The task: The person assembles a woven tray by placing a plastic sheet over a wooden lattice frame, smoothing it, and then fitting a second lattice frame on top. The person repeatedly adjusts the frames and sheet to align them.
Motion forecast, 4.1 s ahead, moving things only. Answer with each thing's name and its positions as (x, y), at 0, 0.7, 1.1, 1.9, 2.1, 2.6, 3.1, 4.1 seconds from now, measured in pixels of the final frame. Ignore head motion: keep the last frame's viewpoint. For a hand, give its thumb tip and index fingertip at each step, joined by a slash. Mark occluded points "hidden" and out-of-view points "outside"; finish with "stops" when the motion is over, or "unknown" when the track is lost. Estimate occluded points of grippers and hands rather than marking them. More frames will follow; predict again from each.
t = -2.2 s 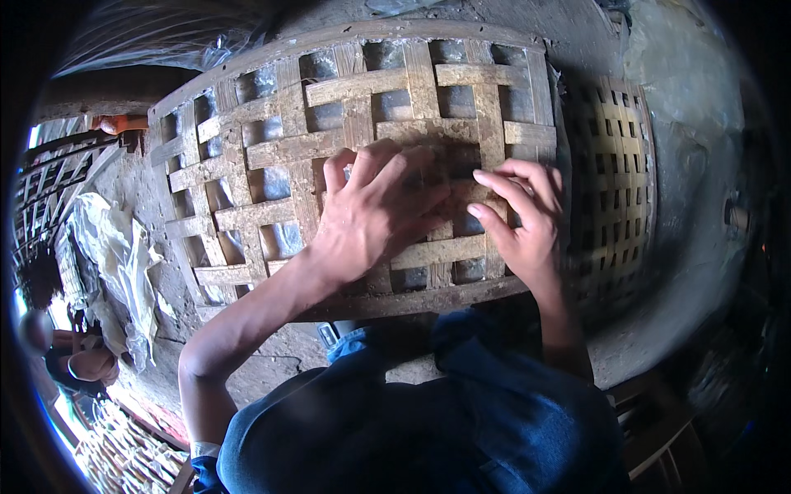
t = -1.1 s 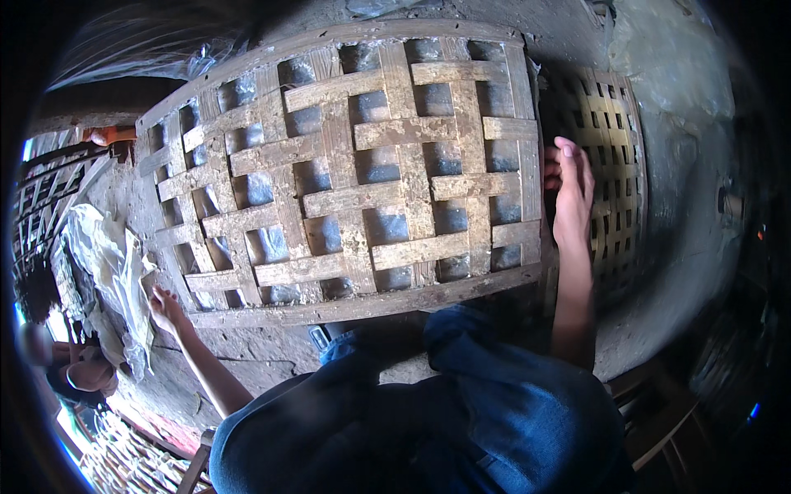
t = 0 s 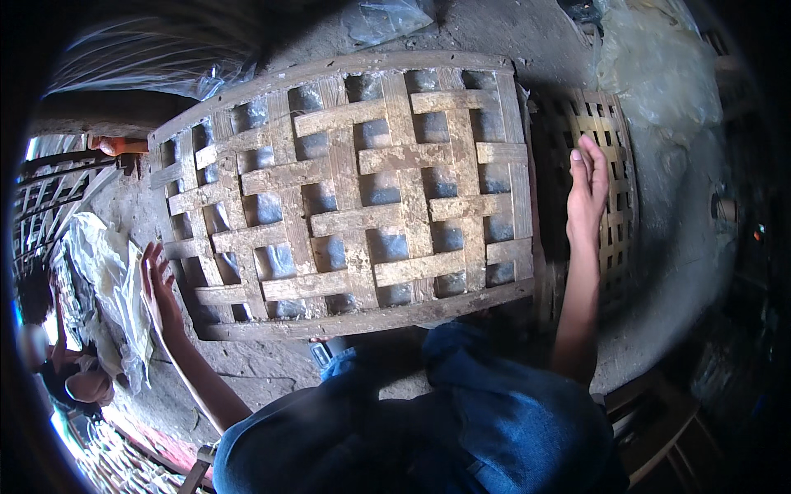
left hand: (144, 262)/(150, 245) (181, 256)/(168, 249) (183, 253)/(165, 248) (189, 248)/(169, 244) (187, 249)/(168, 244) (190, 246)/(173, 241) (193, 250)/(184, 238) (190, 247)/(176, 238)
right hand: (576, 151)/(581, 136) (551, 130)/(559, 116) (457, 84)/(471, 80) (478, 73)/(484, 75) (461, 74)/(471, 75) (437, 70)/(450, 72) (391, 74)/(417, 83) (552, 56)/(540, 43)

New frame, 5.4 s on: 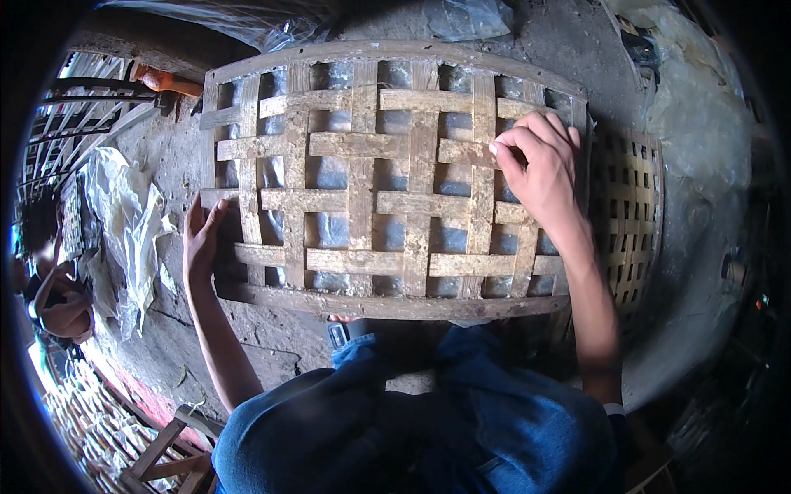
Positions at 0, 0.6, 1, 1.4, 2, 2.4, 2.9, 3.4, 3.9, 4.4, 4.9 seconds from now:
right hand: (497, 147)/(504, 144) (500, 146)/(507, 146) (568, 120)/(565, 128) (577, 146)/(572, 134) (510, 158)/(513, 146) (511, 148)/(516, 142) (673, 137)/(672, 128) (582, 123)/(602, 103) (511, 151)/(514, 144) (650, 102)/(652, 87) (516, 180)/(520, 159)

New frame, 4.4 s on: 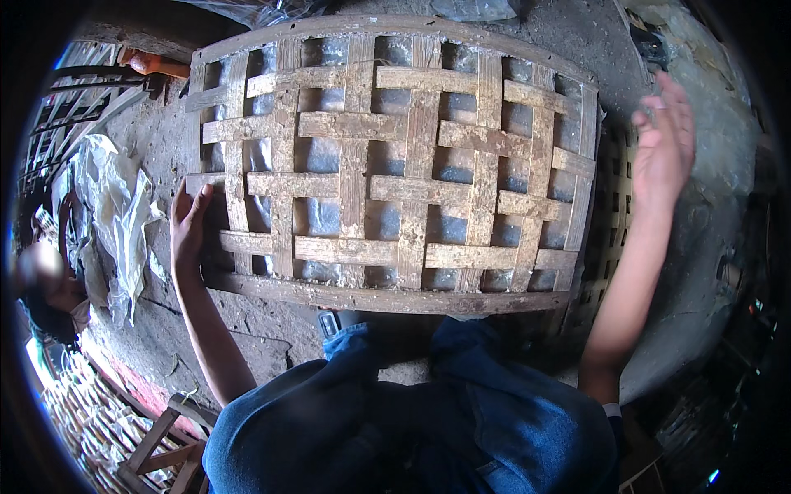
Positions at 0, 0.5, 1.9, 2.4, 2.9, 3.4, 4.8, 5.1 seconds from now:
left hand: (207, 185)/(186, 181) (205, 188)/(185, 183) (208, 188)/(187, 182) (209, 184)/(187, 181) (208, 184)/(189, 177) (209, 182)/(188, 178) (161, 168)/(148, 147) (163, 137)/(148, 103)
right hand: (662, 97)/(664, 81) (518, 167)/(524, 146) (489, 154)/(497, 132) (485, 152)/(489, 130) (484, 150)/(492, 138) (515, 142)/(521, 126) (621, 176)/(621, 165) (614, 155)/(624, 155)

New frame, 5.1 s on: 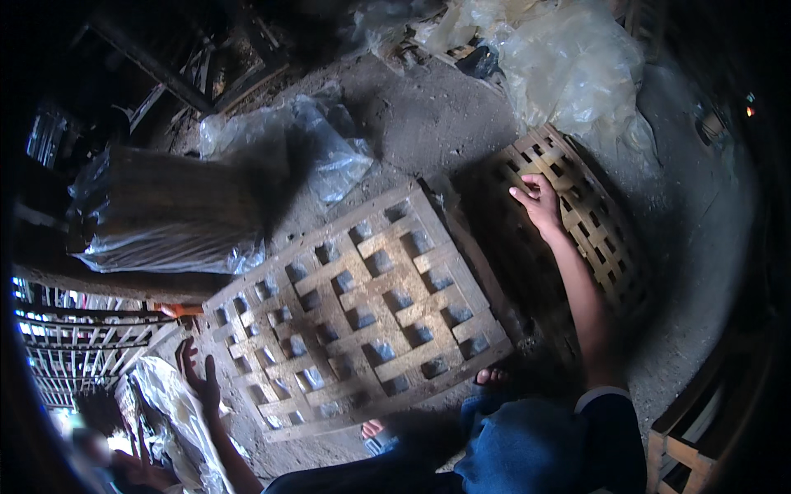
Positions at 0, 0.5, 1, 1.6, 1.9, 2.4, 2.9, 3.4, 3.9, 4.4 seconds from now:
translucent plastic sheet: (578, 77) (565, 73) (563, 71) (549, 12) outside (290, 73) (225, 223) (306, 349) (285, 362) (328, 337)
left hand: (209, 357)/(190, 338) (234, 359)/(217, 341) (226, 369)/(214, 354) (190, 263)/(180, 230) (232, 168)/(219, 147) (249, 202)/(295, 203) (187, 278)/(207, 259) (221, 356)/(223, 350) (219, 352)/(216, 342) (226, 353)/(215, 341)
right hand: (516, 186)/(525, 177) (522, 137)/(524, 119) (524, 116)/(533, 100) outside unknown

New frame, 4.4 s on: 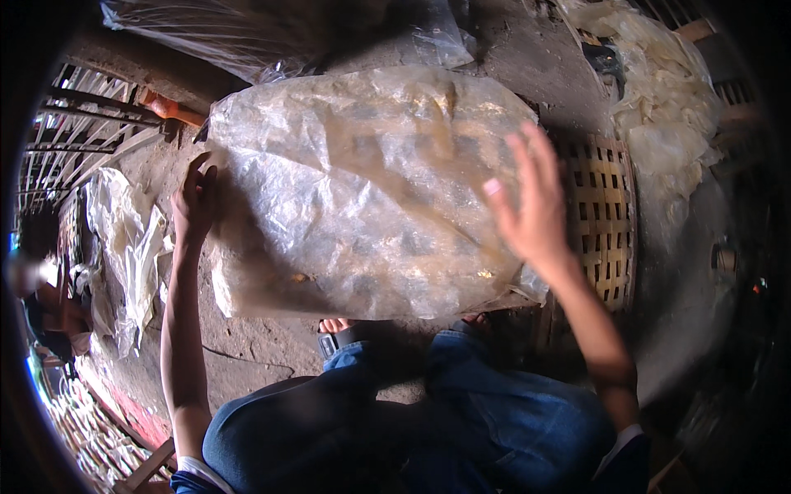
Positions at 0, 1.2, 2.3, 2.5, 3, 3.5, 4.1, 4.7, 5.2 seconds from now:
translucent plastic sheet: (373, 195) (405, 176) (377, 188) (386, 190) (379, 190) (382, 195) (389, 196) (386, 190) (388, 188)
left hand: (214, 171)/(209, 153) (260, 157)/(258, 147) (205, 176)/(207, 180) (214, 174)/(217, 176) (210, 176)/(213, 181) (216, 172)/(218, 180) (214, 178)/(219, 173) (212, 178)/(213, 179) (215, 174)/(217, 173)
right hand: (489, 185)/(510, 137) (487, 221)/(502, 173) (510, 205)/(525, 161) (586, 181)/(602, 167) (480, 205)/(497, 154) (533, 183)/(560, 141) (598, 216)/(618, 201) (505, 178)/(523, 137) (433, 168)/(445, 110)

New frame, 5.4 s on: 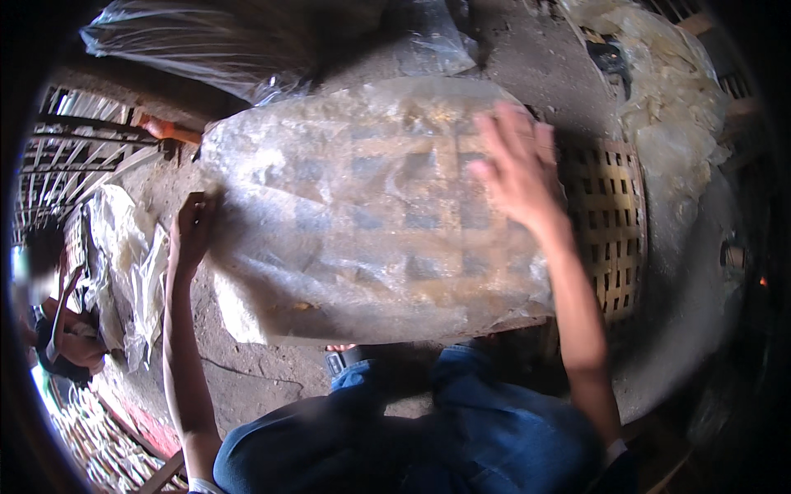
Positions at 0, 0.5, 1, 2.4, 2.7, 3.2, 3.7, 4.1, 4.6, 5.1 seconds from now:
translucent plastic sheet: (377, 212) (378, 210) (382, 213) (349, 211) (359, 211) (364, 209) (379, 210) (374, 211) (383, 206) (384, 209)
left hand: (208, 203)/(208, 199) (213, 198)/(212, 197) (216, 197)/(216, 193) (417, 315)/(431, 264) (203, 251)/(180, 224) (332, 279)/(329, 231) (305, 218)/(284, 159) (191, 209)/(178, 185) (368, 209)/(367, 151) (366, 208)/(354, 155)
right hand: (477, 162)/(484, 118) (415, 167)/(428, 107) (574, 151)/(598, 126) (452, 206)/(465, 152) (456, 208)/(470, 153) (457, 209)/(473, 154) (457, 211)/(470, 156) (441, 216)/(456, 157) (387, 197)/(387, 140) (580, 139)/(606, 116)

